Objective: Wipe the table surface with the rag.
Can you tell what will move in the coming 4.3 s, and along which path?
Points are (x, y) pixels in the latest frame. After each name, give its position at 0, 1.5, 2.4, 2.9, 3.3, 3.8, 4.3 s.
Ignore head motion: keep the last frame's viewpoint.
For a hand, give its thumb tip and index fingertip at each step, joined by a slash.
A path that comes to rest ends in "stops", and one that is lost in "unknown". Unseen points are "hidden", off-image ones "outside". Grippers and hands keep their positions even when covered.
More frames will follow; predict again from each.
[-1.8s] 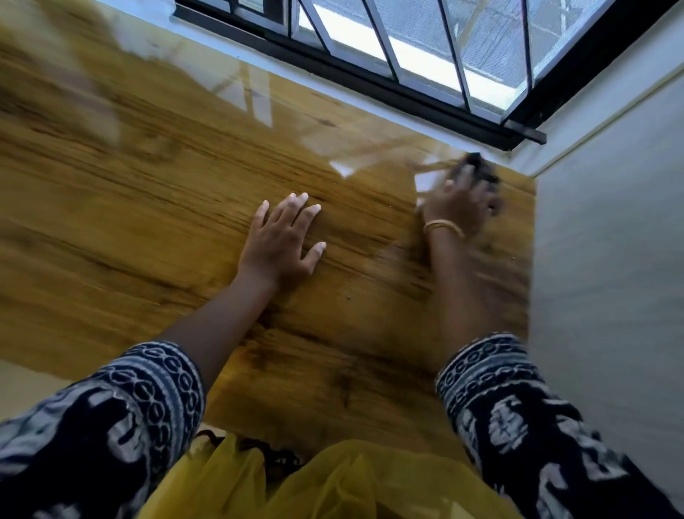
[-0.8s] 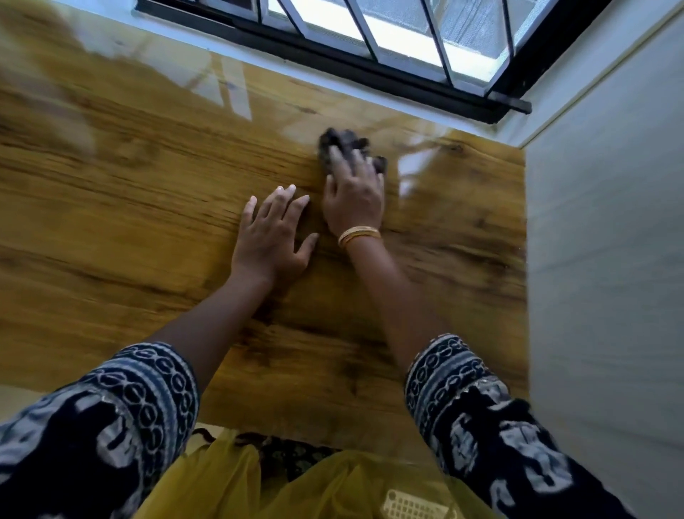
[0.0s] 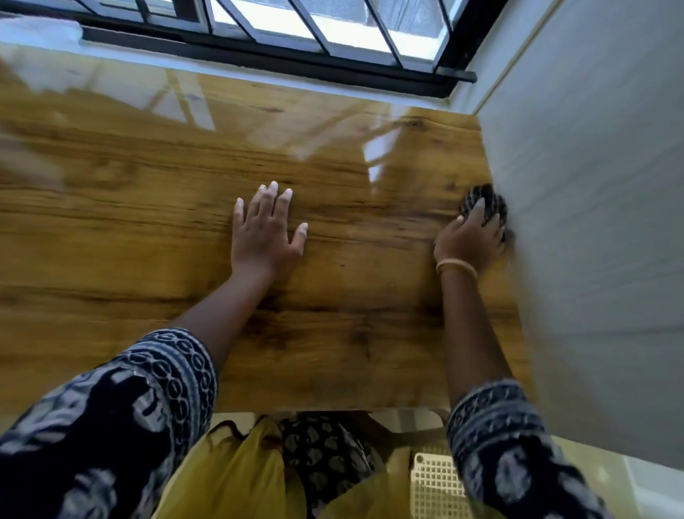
dark checkered rag: (484, 205) (230, 214) (115, 480) (170, 388) (103, 365) (205, 296) (79, 312)
left hand: (301, 224)/(284, 190) (196, 342)/(187, 302) (52, 494)/(44, 503) (52, 482)/(64, 501) (6, 491)/outside outside outside
right hand: (461, 222)/(482, 206) (238, 249)/(219, 227) (129, 479)/(94, 465) (181, 394)/(174, 357) (119, 397)/(99, 351) (206, 321)/(205, 281) (124, 317)/(95, 282)

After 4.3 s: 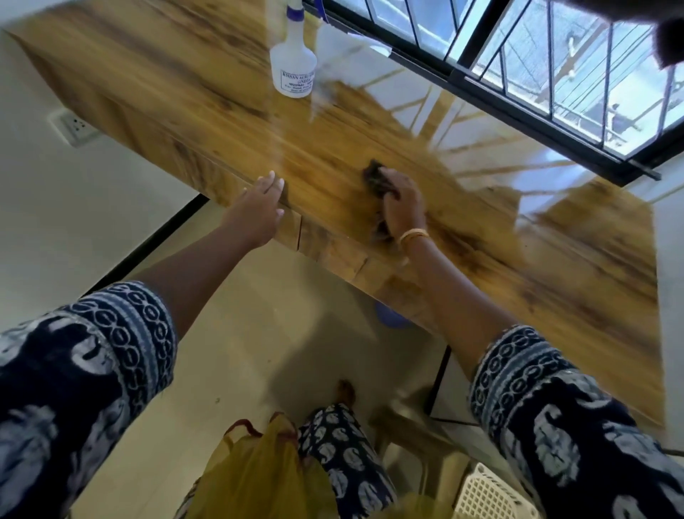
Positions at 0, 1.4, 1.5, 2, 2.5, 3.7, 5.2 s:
dark checkered rag: (377, 184) (460, 221) (418, 223) (444, 226) (375, 277) (638, 263) (637, 244)
left hand: (276, 206)/(275, 175) (339, 238)/(344, 223) (340, 237)/(346, 221) (332, 236)/(345, 219) (348, 249)/(358, 245) (515, 256)/(515, 233) (508, 255)/(512, 234)
right hand: (403, 198)/(396, 172) (461, 244)/(453, 216) (429, 249)/(415, 220) (454, 241)/(441, 214) (393, 291)/(372, 267) (635, 271)/(646, 263) (627, 256)/(638, 242)

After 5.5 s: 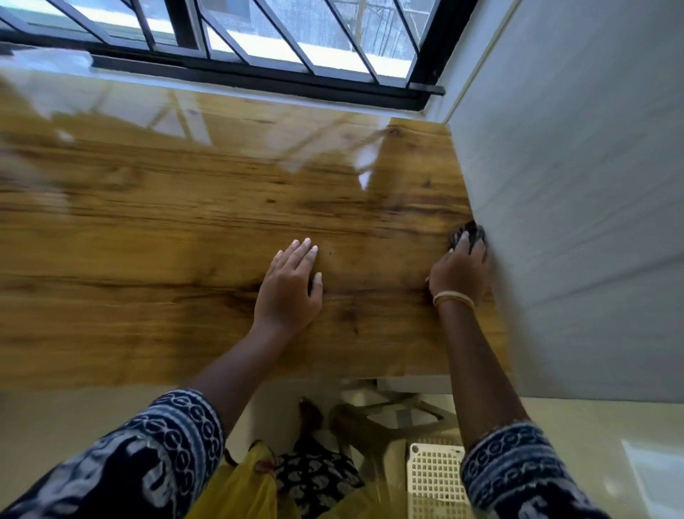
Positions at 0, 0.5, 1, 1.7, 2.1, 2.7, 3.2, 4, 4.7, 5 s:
dark checkered rag: (467, 237) (334, 240) (477, 281) (376, 249) (376, 231) (436, 293) (291, 342) (270, 342) (253, 296) (51, 371)
left hand: (314, 276)/(309, 248) (315, 278)/(310, 249) (315, 277)/(309, 249) (264, 318)/(262, 289) (238, 350)/(238, 315) (240, 358)/(237, 321) (240, 369)/(239, 328) (191, 414)/(194, 366) (61, 442)/(44, 395) outside
right hand: (451, 257)/(468, 240) (346, 261)/(340, 243) (471, 302)/(478, 287) (393, 273)/(390, 255) (365, 257)/(364, 234) (446, 324)/(445, 300) (302, 381)/(288, 350) (274, 388)/(265, 354) (237, 336)/(234, 304) (88, 384)/(59, 368)

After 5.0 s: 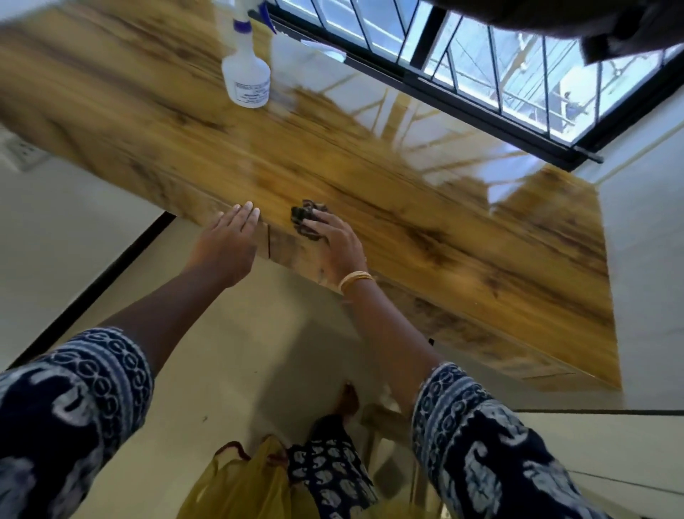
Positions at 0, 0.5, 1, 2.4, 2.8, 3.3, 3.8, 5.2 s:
dark checkered rag: (308, 219) (338, 195) (209, 140) outside outside outside outside outside
left hand: (249, 245)/(249, 210) (186, 215)/(178, 176) (100, 167)/(80, 125) outside outside outside outside outside
right hand: (324, 237)/(309, 221) (322, 220)/(327, 196) (196, 174)/(202, 143) outside outside outside outside outside

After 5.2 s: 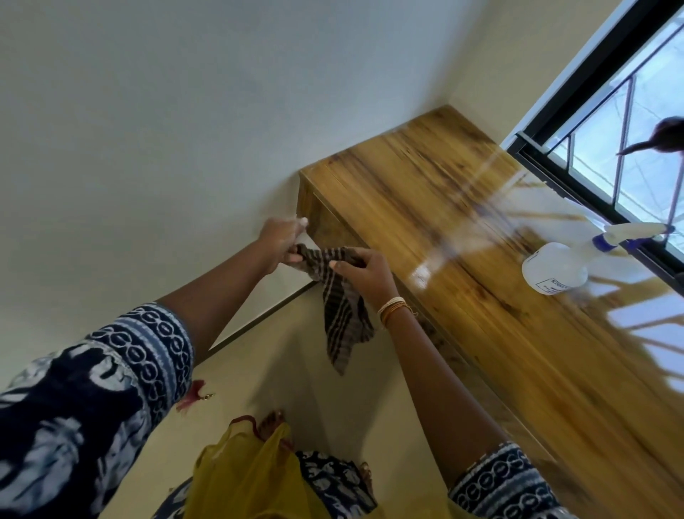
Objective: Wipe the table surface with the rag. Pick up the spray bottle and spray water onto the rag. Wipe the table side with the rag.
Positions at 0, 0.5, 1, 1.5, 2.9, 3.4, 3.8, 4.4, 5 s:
dark checkered rag: (340, 294) (379, 258) (444, 250) (456, 240) (445, 233) (449, 234) (454, 236) (467, 246) (444, 273)
white spray bottle with blue trigger: (573, 260) (573, 260) (573, 260) (560, 264) (508, 281) (531, 253) (541, 241) stops
left hand: (309, 219)/(305, 224) (392, 243)/(389, 244) (476, 220)/(461, 226) (466, 225)/(462, 209) (447, 186)/(462, 199) (450, 187)/(466, 203) (473, 208)/(470, 213) (487, 210)/(486, 227) (445, 240)/(437, 246)
right hand: (329, 263)/(336, 267) (426, 214)/(407, 229) (569, 244)/(609, 263) (570, 230)/(566, 224) (499, 216)/(484, 233) (547, 201)/(546, 191) (562, 198)/(564, 199) (519, 230)/(482, 236) (457, 258)/(441, 254)

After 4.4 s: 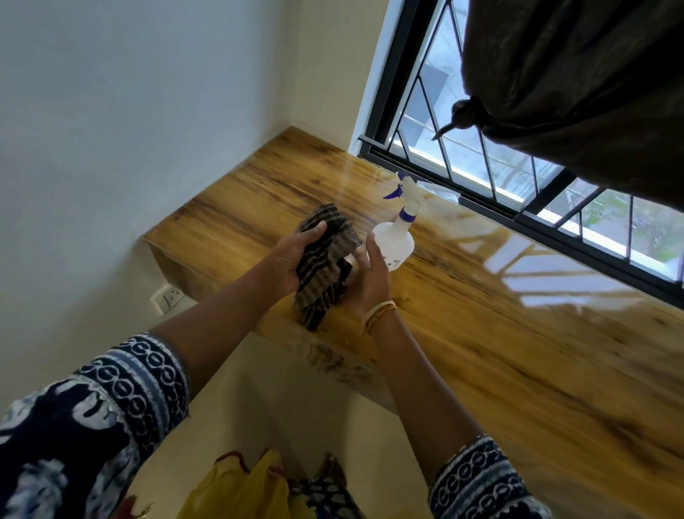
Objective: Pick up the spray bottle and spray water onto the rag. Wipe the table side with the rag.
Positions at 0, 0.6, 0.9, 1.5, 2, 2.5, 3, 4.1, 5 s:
dark checkered rag: (325, 263) (310, 298) (301, 336) (265, 354) (269, 321) (300, 333) (238, 298) (193, 272) (184, 286)
left hand: (327, 227)/(337, 240) (295, 269)/(297, 274) (265, 297)/(261, 303) (207, 261)/(208, 244) (194, 255)/(204, 245) (184, 280)/(169, 256) (209, 304)/(172, 282) (198, 303)/(170, 283) (191, 320)/(188, 298)
right hand: (360, 236)/(340, 248) (309, 284)/(304, 279) (305, 325)/(296, 319) (266, 341)/(279, 338) (254, 318)/(270, 312) (296, 338)/(299, 330) (227, 306)/(230, 291) (192, 286)/(183, 264) (190, 300)/(181, 287)

